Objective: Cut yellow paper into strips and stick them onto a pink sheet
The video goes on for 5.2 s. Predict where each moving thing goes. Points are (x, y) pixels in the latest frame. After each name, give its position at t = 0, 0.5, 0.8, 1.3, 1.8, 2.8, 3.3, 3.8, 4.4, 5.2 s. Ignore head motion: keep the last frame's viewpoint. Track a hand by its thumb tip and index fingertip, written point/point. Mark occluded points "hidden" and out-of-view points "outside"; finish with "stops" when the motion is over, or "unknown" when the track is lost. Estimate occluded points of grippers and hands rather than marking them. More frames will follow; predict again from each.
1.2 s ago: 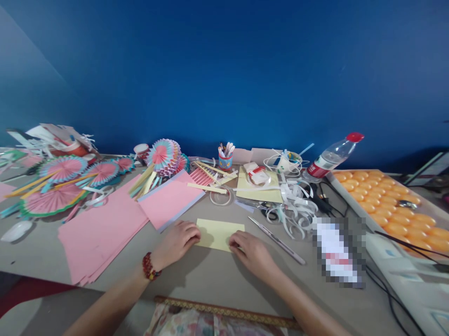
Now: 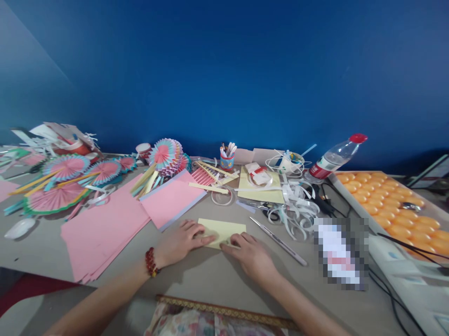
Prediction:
left hand: (199, 240)/(216, 237) (201, 246)/(216, 248) (185, 249)/(202, 247) (207, 266)/(221, 246) (215, 290)/(221, 250) (212, 290)/(215, 247) stops
right hand: (236, 251)/(222, 247) (234, 253)/(223, 249) (231, 254)/(222, 247) (226, 255)/(225, 252) (226, 256)/(222, 248) (245, 247)/(243, 249) (247, 248)/(245, 252) (247, 248)/(242, 250) (270, 264)/(248, 256) (249, 257)/(238, 251)

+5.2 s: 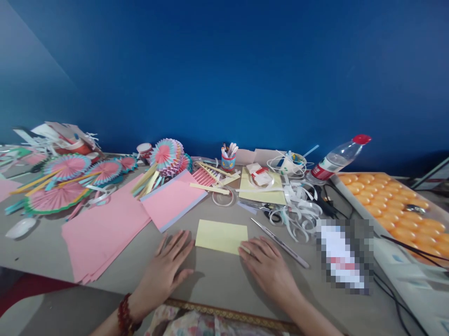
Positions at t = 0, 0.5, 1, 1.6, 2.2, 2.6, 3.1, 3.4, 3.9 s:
folded yellow paper: (222, 237) (222, 233) (230, 251) (214, 225) (225, 240) stops
left hand: (192, 266)/(196, 242) (205, 265)/(213, 252) (199, 243)/(211, 235) (200, 234)/(204, 233) (214, 253)/(214, 254) (208, 243)/(208, 247) (207, 237)/(206, 242) stops
right hand: (250, 259)/(239, 253) (238, 253)/(235, 258) (236, 269)/(226, 262) (254, 259)/(247, 257) (236, 258)/(234, 261) (232, 249)/(231, 253) (232, 243)/(231, 248) stops

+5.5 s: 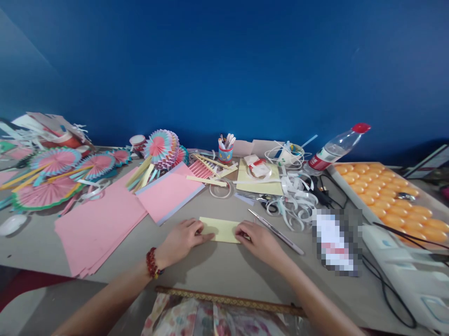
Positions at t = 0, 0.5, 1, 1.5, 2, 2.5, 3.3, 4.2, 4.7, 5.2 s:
left hand: (206, 238)/(215, 235) (206, 237)/(212, 236) (206, 238)/(214, 236) (207, 238)/(213, 235) (205, 239)/(212, 235) (223, 277)/(226, 237) (217, 284)/(220, 239) (215, 284)/(220, 239) (195, 250)/(197, 225) (198, 243)/(201, 237)
right hand: (239, 235)/(238, 239) (240, 235)/(238, 240) (239, 235)/(237, 239) (243, 236)/(241, 239) (234, 249)/(223, 243) (232, 251)/(223, 244) (227, 255)/(219, 242) (244, 254)/(238, 234) (244, 246)/(238, 238) (234, 240)/(232, 238)

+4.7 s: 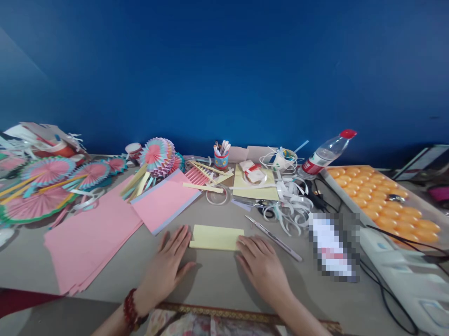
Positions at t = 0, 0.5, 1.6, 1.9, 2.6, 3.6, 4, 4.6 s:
left hand: (192, 260)/(193, 233) (194, 252)/(197, 246) (205, 248)/(212, 244) (206, 244)/(205, 249) (201, 231)/(200, 236) stops
right hand: (241, 253)/(235, 245) (231, 248)/(229, 246) (238, 254)/(231, 254) (234, 251)/(232, 256) (231, 238)/(230, 241) stops

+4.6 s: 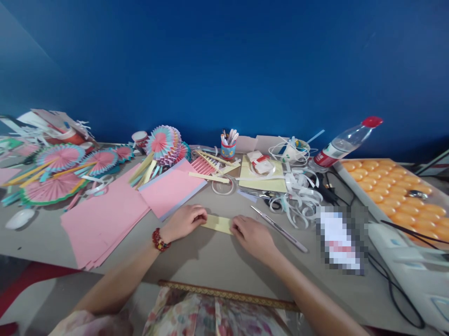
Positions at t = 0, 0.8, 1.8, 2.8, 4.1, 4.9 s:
left hand: (207, 218)/(206, 222) (207, 218)/(206, 223) (207, 218)/(205, 224) (208, 230)/(222, 229) (230, 275)/(238, 230) (230, 275)/(239, 233)
right hand: (234, 227)/(235, 231) (235, 227)/(235, 231) (237, 229)/(237, 231) (236, 230)/(236, 229) (247, 230)/(245, 232) (249, 231)/(248, 236)

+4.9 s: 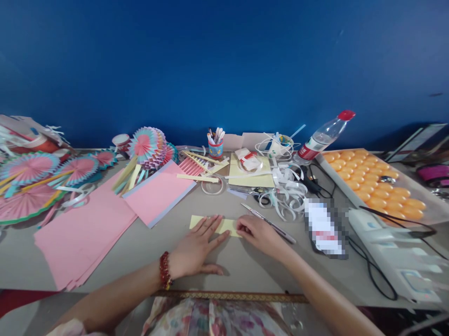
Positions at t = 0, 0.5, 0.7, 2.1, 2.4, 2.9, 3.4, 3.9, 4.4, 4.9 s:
folded yellow paper: (218, 226) (219, 227) (219, 226) (225, 215) (220, 221) (218, 221) (217, 220) (212, 220) (213, 218) (212, 221)
left hand: (224, 275)/(231, 231) (216, 271)/(222, 230) (199, 263)/(204, 229) (215, 228)/(219, 227) (205, 225)/(211, 220) (209, 227)/(212, 224) (207, 218)/(207, 219) (199, 213)/(199, 217) (198, 210)/(199, 214) (199, 216)/(199, 221)
right hand: (240, 228)/(240, 233) (243, 248)/(235, 233) (247, 248)/(238, 233) (230, 250)/(223, 248) (234, 226)/(228, 220) (229, 226)/(228, 227) (230, 222)/(227, 224) stops

